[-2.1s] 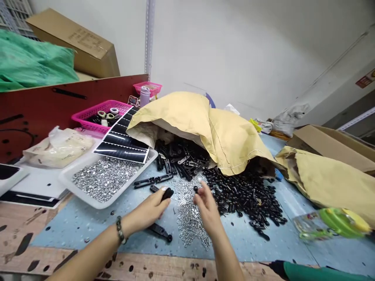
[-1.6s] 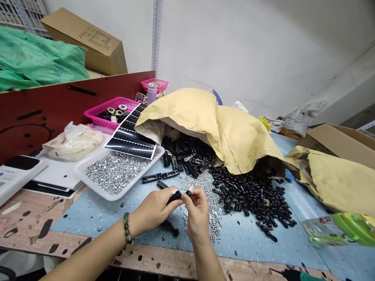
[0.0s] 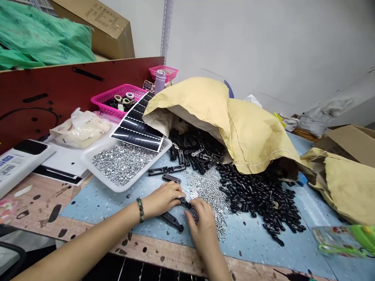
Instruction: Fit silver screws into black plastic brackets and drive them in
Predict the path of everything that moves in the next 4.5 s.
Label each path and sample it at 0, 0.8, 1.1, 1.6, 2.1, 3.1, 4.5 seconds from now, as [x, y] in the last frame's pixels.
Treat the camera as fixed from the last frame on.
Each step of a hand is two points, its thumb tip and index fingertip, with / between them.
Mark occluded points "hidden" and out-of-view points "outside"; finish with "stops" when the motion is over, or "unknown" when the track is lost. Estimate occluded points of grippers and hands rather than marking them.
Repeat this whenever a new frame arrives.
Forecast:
black plastic bracket: [188, 207] [182, 205] [184, 205] [182, 205] [172, 203] [173, 206] [173, 206]
black plastic bracket: [171, 179] [171, 179] [171, 179] [171, 179] [173, 176] [194, 182] [186, 195]
left hand: [180, 201]/[186, 199] [180, 196]/[183, 198] [178, 196]/[181, 199] [178, 196]/[183, 197] [170, 195]/[174, 190] [192, 186]/[191, 186] [182, 189]/[185, 194]
right hand: [189, 208]/[188, 202] [186, 207]/[181, 205] [185, 207]/[181, 206] [185, 206]/[181, 205] [179, 183]/[177, 177] [196, 184]/[192, 184] [191, 201]/[187, 198]

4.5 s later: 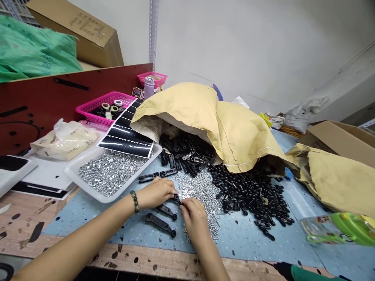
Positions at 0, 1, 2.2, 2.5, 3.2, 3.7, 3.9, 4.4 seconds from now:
black plastic bracket: [175, 201] [165, 207] stops
black plastic bracket: [168, 173] [175, 177] [175, 184] [172, 185] [178, 191] [171, 197] [167, 200] [167, 201]
left hand: [174, 194]/[177, 199] [175, 181]/[179, 177] [180, 188]/[176, 187] [178, 189]/[178, 185] [176, 188]/[179, 189] [171, 192]/[172, 197] [169, 199]/[170, 201] [178, 173]/[180, 177]
right hand: [183, 206]/[180, 203] [202, 179]/[197, 170] [184, 183]/[182, 181] [182, 181]/[180, 180] [184, 195]/[184, 189] [181, 195]/[179, 193] [194, 174]/[195, 169] [211, 175]/[207, 172]

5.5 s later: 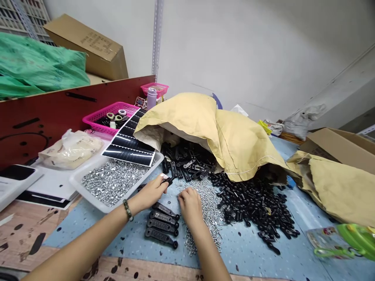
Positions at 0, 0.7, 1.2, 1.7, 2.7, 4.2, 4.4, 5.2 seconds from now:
black plastic bracket: [168, 180] [173, 200] [167, 205] stops
left hand: [168, 180]/[166, 187] [172, 198]/[176, 199] [205, 201]/[208, 199] [199, 182]/[201, 184] [165, 192]/[166, 197] [168, 212]/[175, 214] [162, 212]/[171, 205] [172, 227]/[183, 219]
right hand: [180, 197]/[178, 199] [182, 204]/[178, 201] [209, 204]/[205, 202] [211, 203]/[207, 202] [173, 202]/[172, 203] [176, 221]/[170, 220] [175, 219]/[170, 221] [178, 234]/[170, 232]

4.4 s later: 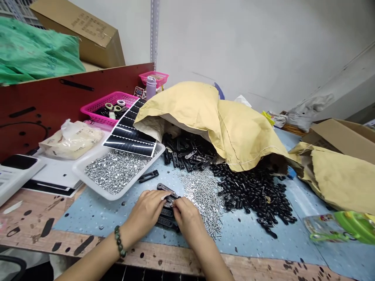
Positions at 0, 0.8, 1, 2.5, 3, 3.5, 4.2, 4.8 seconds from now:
left hand: [164, 199]/[173, 194] [175, 213]/[185, 206] [182, 219]/[191, 210] [165, 221]/[169, 223] [168, 226]/[175, 225] [169, 218]/[171, 186] [167, 229]/[170, 189] [173, 213]/[178, 206]
right hand: [177, 207]/[172, 208] [180, 219]/[172, 217] [194, 220]/[186, 215] [173, 212]/[168, 216] [289, 277]/outside [199, 212]/[194, 217] [170, 216]/[169, 218] [178, 220]/[172, 220]

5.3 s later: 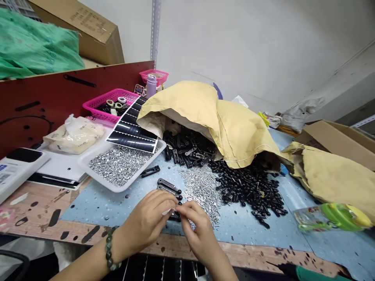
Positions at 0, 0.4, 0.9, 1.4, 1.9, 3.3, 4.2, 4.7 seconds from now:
green electric screwdriver: [313, 275] [317, 267] [319, 261] [320, 257] [230, 185] [221, 190] [225, 201] [227, 207]
left hand: [170, 209]/[179, 211] [179, 208]/[178, 211] [181, 201]/[187, 202] [170, 220]/[174, 183] [170, 217]/[172, 184] [171, 216]/[173, 186] stops
right hand: [183, 215]/[172, 210] [188, 225]/[173, 214] [205, 247]/[196, 238] [305, 242]/[328, 238] [202, 174]/[204, 172] [187, 186]/[187, 182] unknown

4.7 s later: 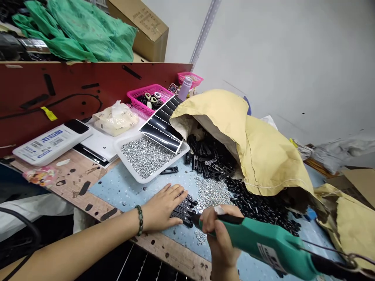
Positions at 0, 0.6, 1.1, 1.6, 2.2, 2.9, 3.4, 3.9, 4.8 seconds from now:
left hand: [183, 221]/[190, 192] [182, 221]/[190, 192] [182, 220]/[189, 192] [194, 228]/[201, 200] outside [157, 230]/[172, 217] [157, 228]/[174, 217] [157, 278]/[180, 270] outside
right hand: [213, 213]/[215, 210] [213, 215]/[214, 212] [232, 234]/[235, 224] outside outside [179, 212]/[181, 212] [181, 213]/[186, 209] [199, 226]/[197, 209] outside

